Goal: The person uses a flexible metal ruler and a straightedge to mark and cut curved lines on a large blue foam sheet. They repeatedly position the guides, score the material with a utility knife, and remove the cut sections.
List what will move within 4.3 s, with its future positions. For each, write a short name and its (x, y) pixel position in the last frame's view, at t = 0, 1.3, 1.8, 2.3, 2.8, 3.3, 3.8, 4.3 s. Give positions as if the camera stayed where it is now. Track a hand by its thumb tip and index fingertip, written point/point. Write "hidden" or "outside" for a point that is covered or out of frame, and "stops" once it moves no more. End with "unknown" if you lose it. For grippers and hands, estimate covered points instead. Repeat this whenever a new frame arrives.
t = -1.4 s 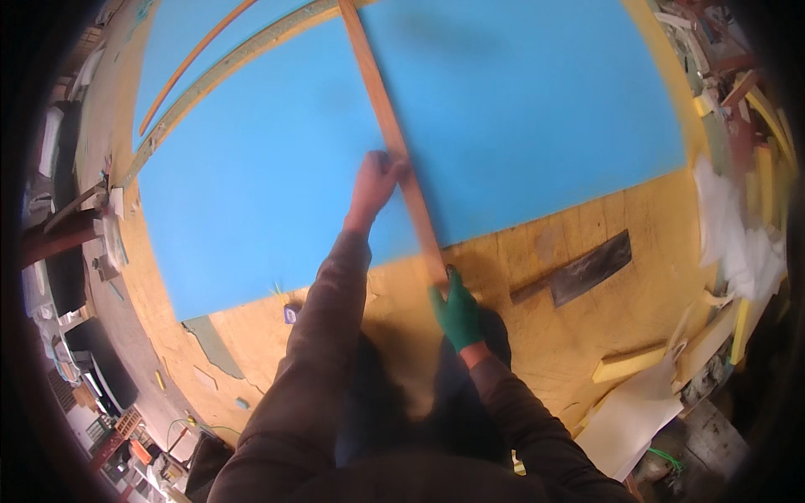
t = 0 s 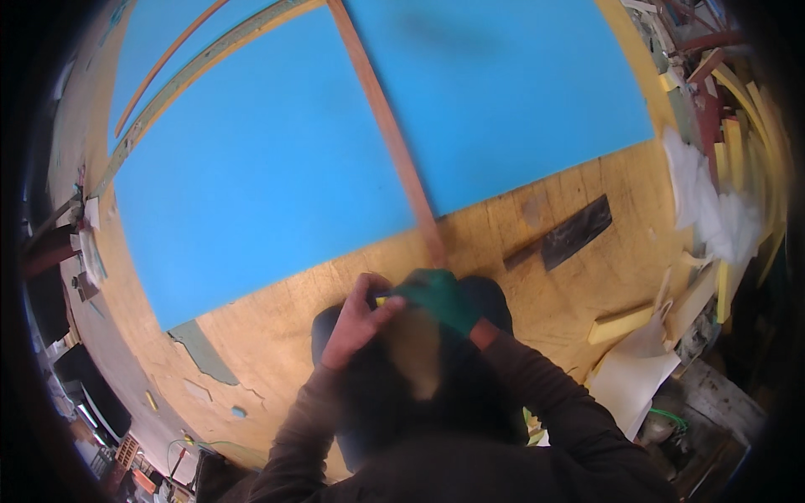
wooden straightedge: (387, 128) (387, 128) (387, 128) (387, 128) (387, 128) (396, 151) stops
tape measure: (381, 301) (357, 277) (352, 253) (350, 243) (346, 230) stops
left hand: (396, 296)/(390, 290) (374, 274)/(367, 279) (354, 254)/(350, 256) (349, 241)/(346, 248) (359, 228)/(354, 233) stops
right hand: (401, 295)/(400, 289) (506, 235)/(495, 214) (527, 169)/(516, 167) (539, 167)/(528, 166) (474, 234)/(475, 227) (438, 250)/(442, 243) stops

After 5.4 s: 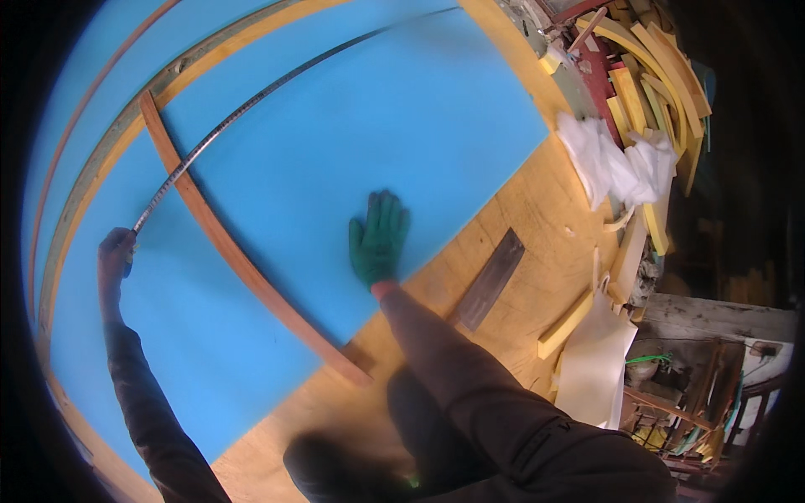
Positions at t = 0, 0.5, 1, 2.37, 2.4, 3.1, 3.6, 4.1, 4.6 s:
wooden straightedge: (229, 251) (229, 251) (229, 251) (229, 251) (229, 251) (229, 251) (250, 266) (263, 286) (247, 269)
tape measure: (127, 246) (120, 211) (125, 198) (236, 473) (239, 473) (227, 437) (228, 453) (230, 468) (232, 483)
left hand: (130, 234)/(132, 240) (124, 199)/(125, 205) (133, 192)/(132, 193) (232, 471)/(229, 466) (236, 471)/(232, 466) (234, 432)/(229, 429) (232, 233)/(207, 236) (236, 227)/(210, 233) (236, 229)/(214, 236)
right hand: (353, 220)/(376, 194) (360, 222)/(378, 197) (366, 220)/(383, 195) (448, 312)/(475, 301) (444, 313)/(473, 301) (431, 325)/(463, 302) (436, 324)/(466, 303) (350, 380)/(356, 357) (353, 378)/(362, 371)

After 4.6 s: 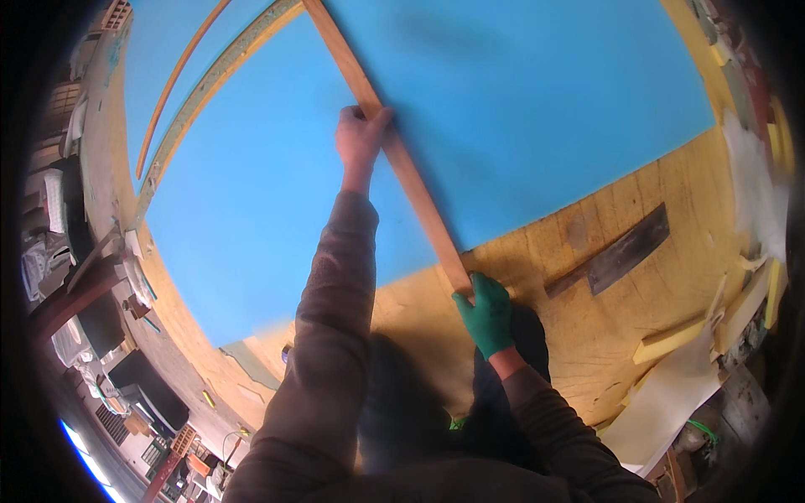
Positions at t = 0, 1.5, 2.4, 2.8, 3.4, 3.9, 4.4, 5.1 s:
wooden straightedge: (394, 146) (391, 136) (376, 125) stops
broad cleaver knife with wooden handle: (621, 253) (624, 250) (361, 24) (335, 33) (313, 15) (340, 62) (365, 107) (492, 293)
left hand: (391, 109)/(365, 114) (394, 138)/(360, 83) (399, 151)/(366, 85) (403, 150)/(369, 86) (403, 149)/(368, 82) (406, 146)/(370, 83) (411, 130)/(378, 79) (401, 140)/(371, 79)
right hand: (460, 292)/(472, 288) (569, 267)/(597, 263) (404, 77)/(409, 78) (371, 73)/(382, 73) (342, 43)/(351, 43) (383, 109)/(397, 102) (415, 155)/(426, 149) (511, 367)/(516, 354)

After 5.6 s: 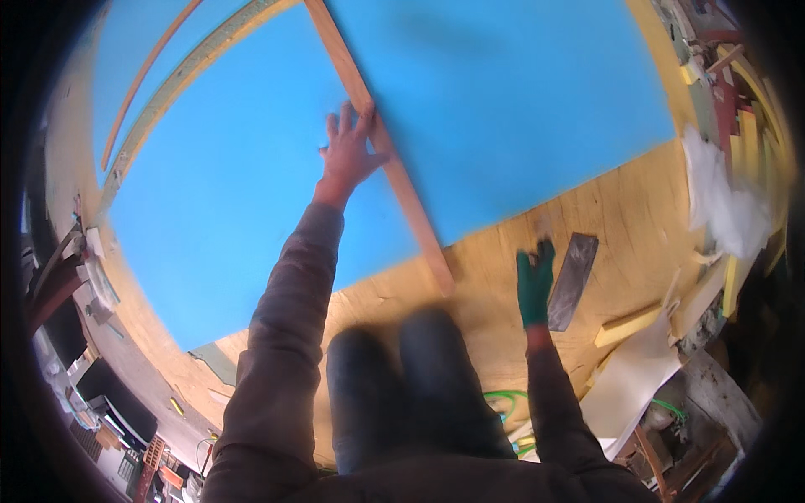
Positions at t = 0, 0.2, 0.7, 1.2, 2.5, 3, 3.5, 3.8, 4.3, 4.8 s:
wooden straightedge: (384, 143) (384, 143) (384, 143) (384, 143) (383, 85) (410, 116) (631, 224) (618, 241) stops
large blue foam sheet: (245, 176) (245, 176) (245, 176) (245, 176) (245, 176) (245, 176) (259, 176) (241, 195) (232, 219) (219, 27)
smaller blue foam piece: (522, 107) (522, 92) (585, 108) (486, 244) (236, 426) stops
left hand: (387, 159)/(372, 104) (385, 162)/(370, 104) (396, 150)/(377, 107) (437, 195)/(416, 150) (279, 411)/(284, 407) (260, 312)/(269, 309) (252, 300)/(261, 294) (256, 301)/(259, 299) (221, 320)/(227, 315) unknown
right hand: (523, 256)/(546, 242) (529, 171)/(528, 170) (647, 217)/(628, 201) (507, 254)/(487, 243) (445, 214)/(472, 193) (490, 236)/(496, 224) (593, 297)/(605, 293) (467, 259)/(478, 231) (337, 297)/(313, 263) (284, 296)/(274, 255)

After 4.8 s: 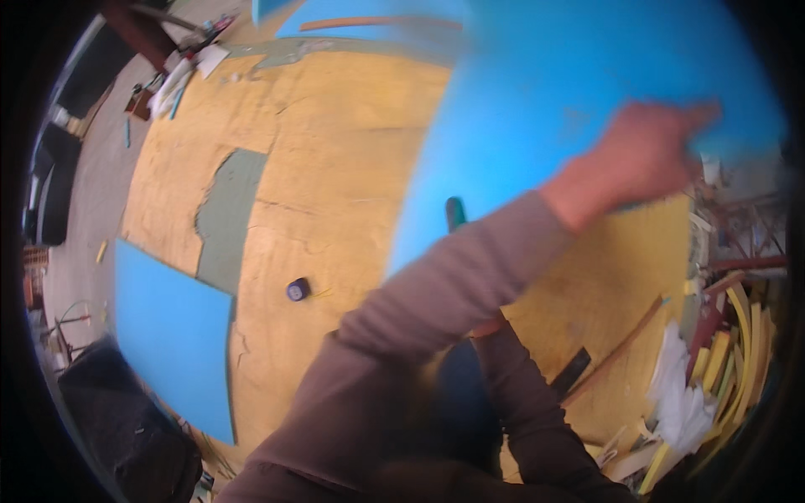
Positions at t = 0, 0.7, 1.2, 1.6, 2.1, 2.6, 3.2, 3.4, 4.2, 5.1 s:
tape measure: (298, 289) (298, 289) (298, 289) (312, 289) (333, 290) (359, 290) (403, 308) (421, 323) (392, 277) (341, 263)
large blue foam sheet: (566, 101) (528, 218) (518, 229) (527, 224) (516, 228) stops
left hand: (676, 171)/(680, 119) (424, 230)/(394, 204) (391, 209)/(365, 202) (379, 190)/(363, 182) (299, 298)/(289, 283) (344, 276)/(366, 274) (394, 293)/(404, 292) (425, 315)/(425, 319) (394, 277)/(387, 281) (347, 264)/(339, 269)
right hand: (446, 241)/(456, 213) (506, 288)/(494, 284) (496, 310)/(489, 305) (504, 294)/(488, 291) (507, 317)/(497, 318) (409, 297)/(404, 285) (413, 318)/(416, 308) (426, 328)/(426, 330) (534, 291)/(527, 287) (526, 400)/(532, 405)

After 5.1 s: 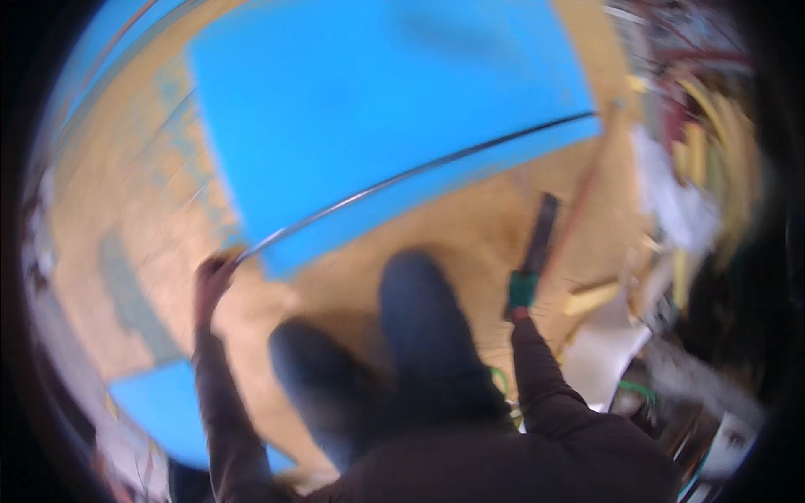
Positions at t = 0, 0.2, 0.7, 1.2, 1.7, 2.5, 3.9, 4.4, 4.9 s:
tape measure: (226, 265) (233, 263) (244, 257) (246, 253) (251, 248) (252, 247) (253, 247) (250, 250) (219, 246)
broad cleaver knife with wooden handle: (538, 244) (538, 243) (536, 244) (531, 252) (510, 273) (337, 304) (310, 335) (352, 323) (567, 176)
left hand: (233, 261)/(232, 270) (246, 255)/(245, 261) (255, 251)/(256, 254) (257, 249)/(258, 247) (262, 243)/(265, 239) (263, 242)/(265, 239) (264, 241)/(265, 238) (261, 243)/(261, 243) (229, 240)/(228, 248)
right hand: (513, 268)/(523, 269) (514, 277)/(528, 278) (515, 287)/(528, 287) (530, 281)/(515, 283) (526, 281)/(515, 280) (418, 345)/(412, 328) (411, 345)/(416, 341) (444, 346)/(444, 345) (506, 260)/(487, 255)

